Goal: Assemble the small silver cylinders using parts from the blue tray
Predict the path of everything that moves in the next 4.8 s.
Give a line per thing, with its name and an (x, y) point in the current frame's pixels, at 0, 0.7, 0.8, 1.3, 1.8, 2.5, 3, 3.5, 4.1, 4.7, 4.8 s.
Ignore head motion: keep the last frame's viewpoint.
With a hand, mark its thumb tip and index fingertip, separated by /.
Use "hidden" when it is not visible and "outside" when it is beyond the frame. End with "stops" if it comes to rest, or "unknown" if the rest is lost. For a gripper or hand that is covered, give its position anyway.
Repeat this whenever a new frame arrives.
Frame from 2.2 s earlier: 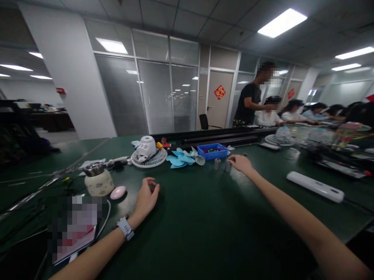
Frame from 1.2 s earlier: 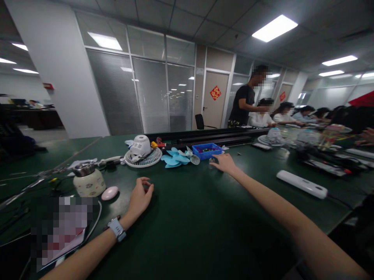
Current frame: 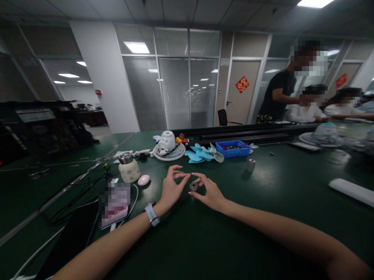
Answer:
small silver cylinder: (194, 188) (234, 162) stops
small silver cylinder: (251, 166) (251, 166) (251, 166) (251, 166) hidden hidden hidden (253, 165) (194, 185) stops
tiny dark metal part: hidden hidden hidden hidden hidden hidden hidden hidden hidden (192, 178) (185, 174)
tiny dark metal part: hidden hidden hidden (186, 184) (231, 149) (235, 155) (235, 155) hidden hidden hidden hidden
left hand: (188, 176)/(181, 168) (190, 186)/(184, 176) (188, 181)/(184, 176) (173, 171)/(171, 173) (176, 172)/(172, 173) (178, 173)/(174, 174) (178, 174)/(174, 174) (179, 175)/(175, 174) (191, 183)/(190, 176) (190, 177)/(184, 165) (185, 176)/(178, 167)
right hand: (191, 194)/(192, 174) (232, 159)/(230, 152) (232, 159)/(230, 153) (189, 187)/(186, 180) (229, 151)/(229, 151) (235, 155)/(234, 156) (235, 156)/(235, 156) (246, 166)/(251, 158) (192, 194)/(192, 184) stops

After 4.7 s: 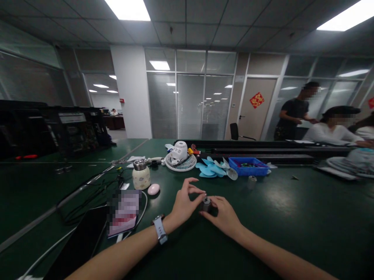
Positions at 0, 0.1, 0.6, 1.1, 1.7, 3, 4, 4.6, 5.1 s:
small silver cylinder: (252, 183) (252, 183) (252, 183) (252, 183) (252, 183) (252, 183) (209, 199) (208, 201) (251, 179)
small silver cylinder: (206, 205) (206, 204) (244, 188) (274, 190) stops
tiny dark metal part: (206, 194) (198, 189) hidden hidden (194, 200) hidden hidden hidden hidden
left hand: (204, 194)/(198, 179) (198, 191)/(191, 180) (197, 202)/(194, 190) (195, 193)/(191, 188) (189, 188)/(186, 188) (190, 190)/(187, 189) (207, 198)/(201, 184) (196, 194)/(187, 182) (193, 192)/(189, 185)
right hand: (202, 213)/(203, 202) (202, 214)/(203, 201) (237, 192)/(240, 186) (262, 187)/(275, 177) (194, 203)/(195, 201) (254, 182)/(257, 171) (204, 211)/(199, 187) (203, 213)/(199, 185) (249, 178)/(245, 165)

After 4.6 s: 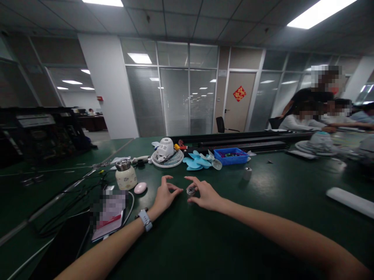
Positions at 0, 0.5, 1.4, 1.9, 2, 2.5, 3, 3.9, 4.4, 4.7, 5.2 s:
small silver cylinder: (192, 191) (232, 168) stops
small silver cylinder: (247, 174) (247, 174) (247, 174) (247, 174) (247, 174) (249, 172) (190, 193) (232, 175) (244, 174) stops
tiny dark metal part: hidden hidden hidden hidden hidden hidden hidden hidden (182, 194) (182, 194) (236, 166)
tiny dark metal part: hidden (180, 193) (200, 171) (233, 163) (233, 163) hidden hidden hidden hidden hidden hidden
left hand: (182, 187)/(173, 177) (178, 185)/(175, 180) (172, 181)/(170, 180) (174, 182)/(171, 180) (174, 182)/(171, 180) (174, 183)/(171, 180) (190, 192)/(185, 180) (183, 195)/(179, 184) (179, 185)/(176, 183) (174, 182)/(171, 182) (176, 182)/(173, 182)
right hand: (188, 203)/(184, 178) (230, 167)/(227, 155) (202, 172)/(201, 171) (233, 162)/(233, 163) (233, 162)/(233, 163) (242, 174)/(244, 169) (185, 200)/(184, 182) (226, 176)/(230, 167) (236, 173)/(246, 160) (186, 198)/(185, 192) (236, 167)/(235, 166)

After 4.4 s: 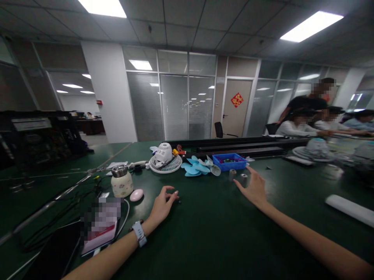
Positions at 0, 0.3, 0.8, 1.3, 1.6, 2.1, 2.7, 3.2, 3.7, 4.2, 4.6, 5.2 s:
small silver cylinder: (233, 175) (233, 175) (233, 175) (233, 175) (233, 175) (213, 183) (191, 200) (192, 201) (189, 201) (230, 172) stops
tiny dark metal part: (179, 202) (179, 202) (235, 172) (242, 174) hidden hidden hidden hidden hidden hidden hidden hidden
tiny dark metal part: hidden hidden hidden hidden hidden hidden hidden hidden hidden hidden (182, 203) (218, 169)
left hand: (176, 192)/(174, 189) (171, 188)/(168, 189) (173, 189)/(170, 189) (174, 190)/(170, 189) (174, 191)/(170, 189) (175, 192)/(172, 190) (184, 197)/(186, 189) (193, 198)/(195, 197) (182, 200)/(178, 194) (184, 204)/(179, 192) (174, 188)/(172, 189) (174, 189)/(170, 190)
right hand: (235, 179)/(245, 166) (183, 206)/(183, 199) (235, 173)/(234, 173) (245, 173)/(244, 174) (235, 173)/(238, 168) (212, 185)/(213, 179) (189, 207)/(189, 197) (189, 209)/(188, 197) (186, 211)/(188, 199) (227, 172)/(232, 168) (222, 175)/(223, 167) (218, 170)/(217, 169)

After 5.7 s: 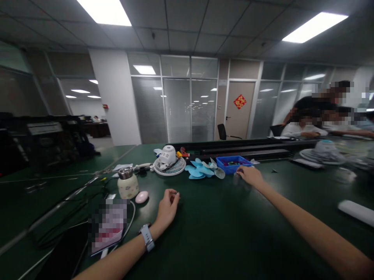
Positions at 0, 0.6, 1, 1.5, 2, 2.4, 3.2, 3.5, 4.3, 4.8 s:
small silver cylinder: hidden (249, 183) (214, 193) (194, 207) (197, 204) (199, 205) (253, 184) (247, 185) stops
tiny dark metal part: hidden hidden hidden hidden (186, 192) (186, 196) (184, 204) (184, 204) (233, 173) (248, 179)
left hand: (179, 193)/(177, 194) (178, 195)/(177, 194) (187, 198)/(185, 192) (195, 203)/(198, 202) (186, 193)/(180, 188) (187, 203)/(181, 195) (173, 191)/(171, 191) (170, 191)/(168, 191) (174, 190)/(170, 190) (175, 190)/(171, 191)
right hand: (238, 172)/(238, 172) (243, 183)/(247, 181) (213, 198)/(212, 190) (193, 214)/(191, 203) (192, 213)/(192, 202) (192, 215)/(193, 204) (247, 183)/(250, 182) (241, 186)/(250, 174) (234, 175)/(232, 174) (250, 179)/(249, 179)

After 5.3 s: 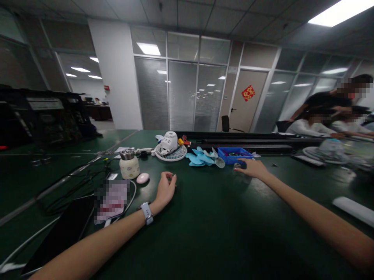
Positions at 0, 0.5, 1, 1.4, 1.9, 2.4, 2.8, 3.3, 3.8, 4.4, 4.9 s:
small silver cylinder: (237, 168) (209, 177) (193, 186) (191, 190) (231, 167) (234, 168) stops
small silver cylinder: (248, 177) (248, 177) (248, 177) (248, 177) (248, 177) (248, 177) (248, 177) (248, 177) (248, 177) (250, 175) (195, 186)
tiny dark metal part: hidden hidden hidden hidden (183, 189) (183, 189) (211, 175) (237, 163) hidden hidden hidden
left hand: (175, 176)/(172, 177) (179, 178)/(177, 176) (193, 185)/(185, 172) (183, 180)/(176, 171) (180, 179)/(176, 176) (175, 175)/(171, 174) (175, 175)/(170, 175) (177, 176)/(171, 175) (177, 176)/(172, 175) (177, 178)/(173, 176) (182, 180)/(180, 174)
right hand: (236, 169)/(239, 160) (208, 178)/(205, 170) (189, 197)/(186, 180) (188, 199)/(186, 179) (228, 168)/(230, 163) (216, 169)/(217, 161) (182, 192)/(182, 190) (239, 161)/(237, 161) (238, 163)/(236, 161) (244, 177)/(249, 168) (191, 194)/(191, 182)

